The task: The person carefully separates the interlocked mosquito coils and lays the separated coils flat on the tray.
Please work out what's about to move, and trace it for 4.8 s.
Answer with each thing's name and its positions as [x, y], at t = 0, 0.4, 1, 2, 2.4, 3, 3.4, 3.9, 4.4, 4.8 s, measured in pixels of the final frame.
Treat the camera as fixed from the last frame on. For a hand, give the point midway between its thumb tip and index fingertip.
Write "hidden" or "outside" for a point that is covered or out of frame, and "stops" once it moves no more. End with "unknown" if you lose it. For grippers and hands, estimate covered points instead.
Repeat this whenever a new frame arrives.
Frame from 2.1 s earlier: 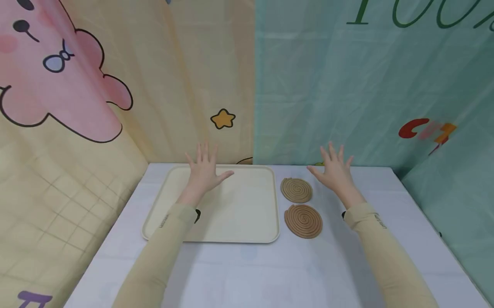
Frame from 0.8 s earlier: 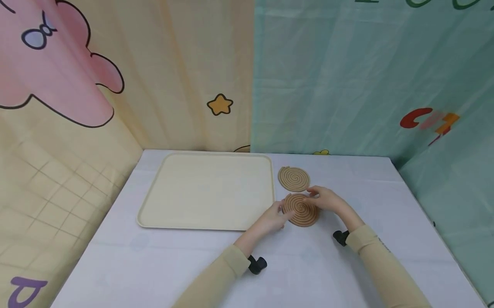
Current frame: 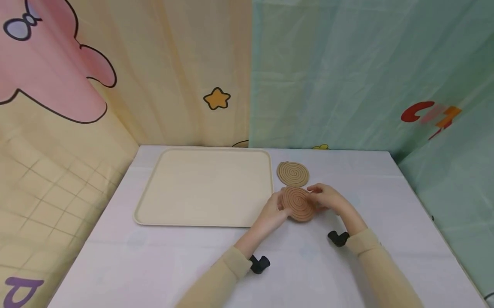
reddish-brown mosquito coil: [299, 204] [275, 190] [253, 182] [255, 186] [247, 185] [254, 200] [248, 192] [253, 203] [249, 193] [249, 200]
reddish-brown mosquito coil: [299, 204] [275, 190] [253, 182] [255, 186] [247, 185] [255, 200] [249, 192] [255, 203] [251, 193] [252, 200]
left hand: [286, 201] [269, 184] [238, 171] [252, 183] [243, 181] [254, 192] [246, 186] [256, 197] [248, 190] [251, 196]
right hand: [306, 193] [289, 187] [269, 190] [273, 182] [265, 195] [268, 192] [264, 197] [265, 195] [264, 193] [262, 197]

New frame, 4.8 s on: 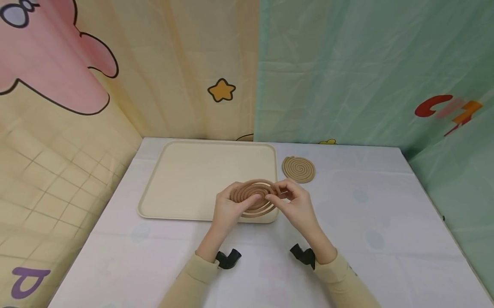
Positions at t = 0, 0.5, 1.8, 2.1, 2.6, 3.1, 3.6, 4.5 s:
left hand: [256, 194] [255, 192] [254, 190] [239, 182] [247, 191] [241, 185] [251, 185] [255, 191]

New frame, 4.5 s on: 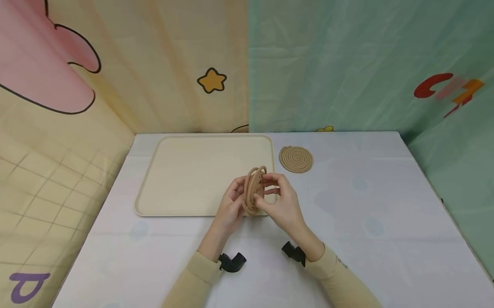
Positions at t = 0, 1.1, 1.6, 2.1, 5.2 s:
reddish-brown mosquito coil: [254, 191] [250, 198] [251, 202] [248, 200] [219, 196]
reddish-brown mosquito coil: [256, 191] [252, 197] [252, 201] [253, 198] hidden
right hand: [257, 188] [250, 197] [250, 201] [254, 197] unknown

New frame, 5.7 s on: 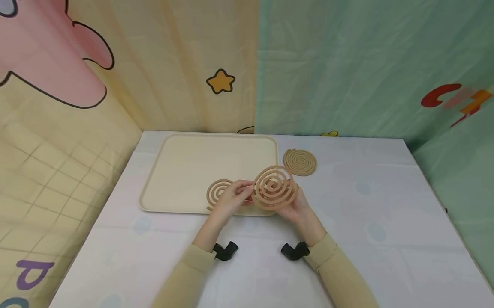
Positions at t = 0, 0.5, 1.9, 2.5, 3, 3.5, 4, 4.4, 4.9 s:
reddish-brown mosquito coil: [273, 187] [266, 188] [257, 195] [256, 195] [259, 194] [252, 193] stops
left hand: [252, 187] [247, 186] [239, 188] [242, 188] [246, 189] [259, 166] [284, 160] [286, 157] [279, 152]

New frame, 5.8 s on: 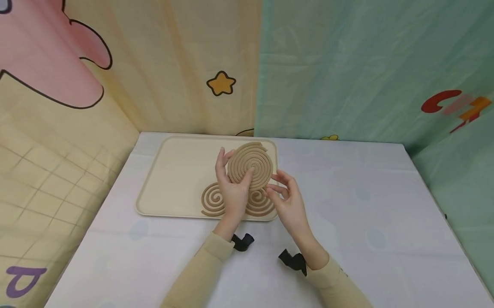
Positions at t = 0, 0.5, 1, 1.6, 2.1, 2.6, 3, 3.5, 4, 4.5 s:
tan double mosquito coil: [250, 167] [248, 170] [251, 172] [260, 182] [258, 182] [264, 193] [257, 188] [261, 199] [257, 188] [263, 199]
left hand: [236, 158] [230, 159] [245, 166] [257, 179] [256, 179] [264, 187] [255, 180] [263, 191] [255, 183] [264, 195]
right hand: [270, 180] [265, 187] [261, 190] [284, 177] [280, 183] [281, 182] [276, 189] [276, 188] [275, 187] [271, 194]

